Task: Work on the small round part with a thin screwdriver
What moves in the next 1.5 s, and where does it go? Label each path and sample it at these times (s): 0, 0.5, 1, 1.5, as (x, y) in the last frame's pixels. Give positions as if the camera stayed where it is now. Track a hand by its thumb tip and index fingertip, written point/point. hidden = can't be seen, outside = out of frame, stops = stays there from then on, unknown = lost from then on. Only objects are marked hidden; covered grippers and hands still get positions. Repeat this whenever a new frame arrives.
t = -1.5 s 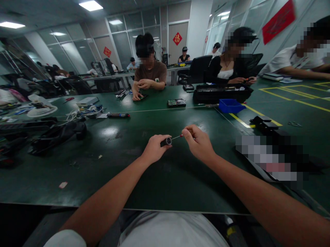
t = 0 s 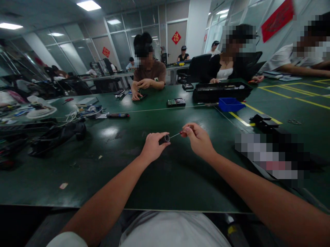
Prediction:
black cylindrical part with silver rim: (164, 139) (165, 141) (159, 134) (161, 136)
left hand: (169, 143)/(169, 134) (169, 145)/(169, 136) (164, 137)/(164, 131) (166, 139)/(166, 138)

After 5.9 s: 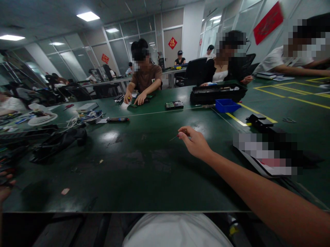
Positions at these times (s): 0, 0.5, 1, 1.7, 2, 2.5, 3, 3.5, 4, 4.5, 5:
black cylindrical part with silver rim: hidden hidden (47, 158) (148, 134) (161, 141) stops
right hand: (180, 133)/(178, 133) (180, 133)/(178, 133) (180, 133)/(178, 133) (179, 135)/(178, 133) (179, 135)/(178, 137) (179, 135)/(177, 133) (178, 135)/(184, 140) (180, 134)/(178, 137) (182, 130)/(179, 131) (186, 125)/(183, 129) (182, 130)/(180, 132)

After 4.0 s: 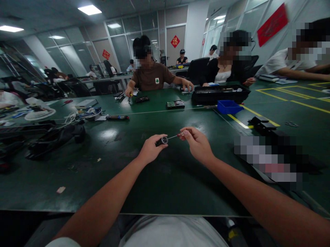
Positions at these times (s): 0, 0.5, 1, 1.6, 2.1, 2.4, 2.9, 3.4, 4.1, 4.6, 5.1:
thin red-handled screwdriver: (178, 135) (180, 134) (178, 136) (178, 136) (179, 134) (177, 137) (176, 138) (178, 138) (176, 138) (177, 138) (181, 127)
left hand: (166, 145)/(168, 136) (166, 145)/(168, 135) (166, 145)/(168, 135) (166, 145)/(167, 135) (166, 146)/(168, 137) (166, 147)/(168, 138) (166, 148)/(168, 138) (165, 148)/(167, 138) (165, 149)/(168, 139) (165, 146)/(166, 138) (175, 145)/(173, 140)

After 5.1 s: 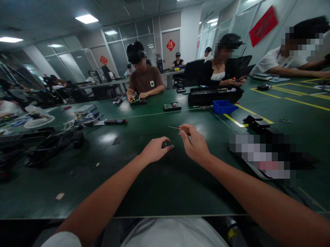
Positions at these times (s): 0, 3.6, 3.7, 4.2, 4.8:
thin red-handled screwdriver: (177, 128) (173, 137) (173, 138) (177, 140) (174, 136)
black cylindrical part with silver rim: hidden (51, 159) (71, 154) (144, 136) (160, 142)
left hand: (172, 147)/(170, 142) (52, 154)/(49, 151) (72, 152)/(72, 145) (149, 139)/(148, 132) (161, 147)/(164, 138)
right hand: (181, 132)/(178, 128) (175, 138)/(172, 135) (175, 138)/(172, 135) (172, 141)/(170, 138) (179, 134)/(177, 131)

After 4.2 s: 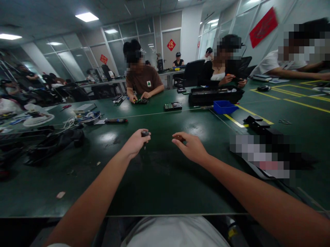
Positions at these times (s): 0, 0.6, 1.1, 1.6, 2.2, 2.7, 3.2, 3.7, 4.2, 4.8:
black cylindrical part with silver rim: (145, 135) (160, 142) (160, 141) (160, 142) (159, 141) (159, 141) (159, 142) (159, 142) (157, 139) (158, 146)
left hand: (150, 138)/(149, 131) (162, 146)/(165, 137) (163, 145)/(164, 136) (162, 146)/(165, 137) (162, 145)/(164, 136) (161, 144)/(164, 135) (162, 145)/(165, 136) (161, 145)/(163, 137) (160, 144)/(160, 136) (162, 148)/(161, 142)
right hand: (173, 141)/(171, 138) (181, 134)/(178, 131) (177, 136)/(176, 136) (175, 138)/(176, 138) (178, 135)/(176, 133) (183, 127)/(181, 132) (177, 134)/(175, 135) (182, 130)/(179, 133) stops

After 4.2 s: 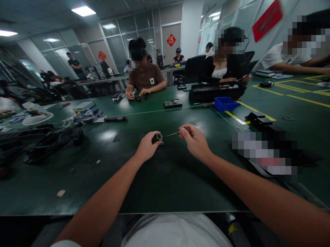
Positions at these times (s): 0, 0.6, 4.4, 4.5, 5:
black cylindrical part with silver rim: hidden hidden (47, 162) (67, 154) (148, 138)
left hand: (160, 141)/(161, 133) (163, 145)/(161, 139) (61, 154)/(60, 151) (72, 151)/(73, 147) (152, 144)/(154, 137)

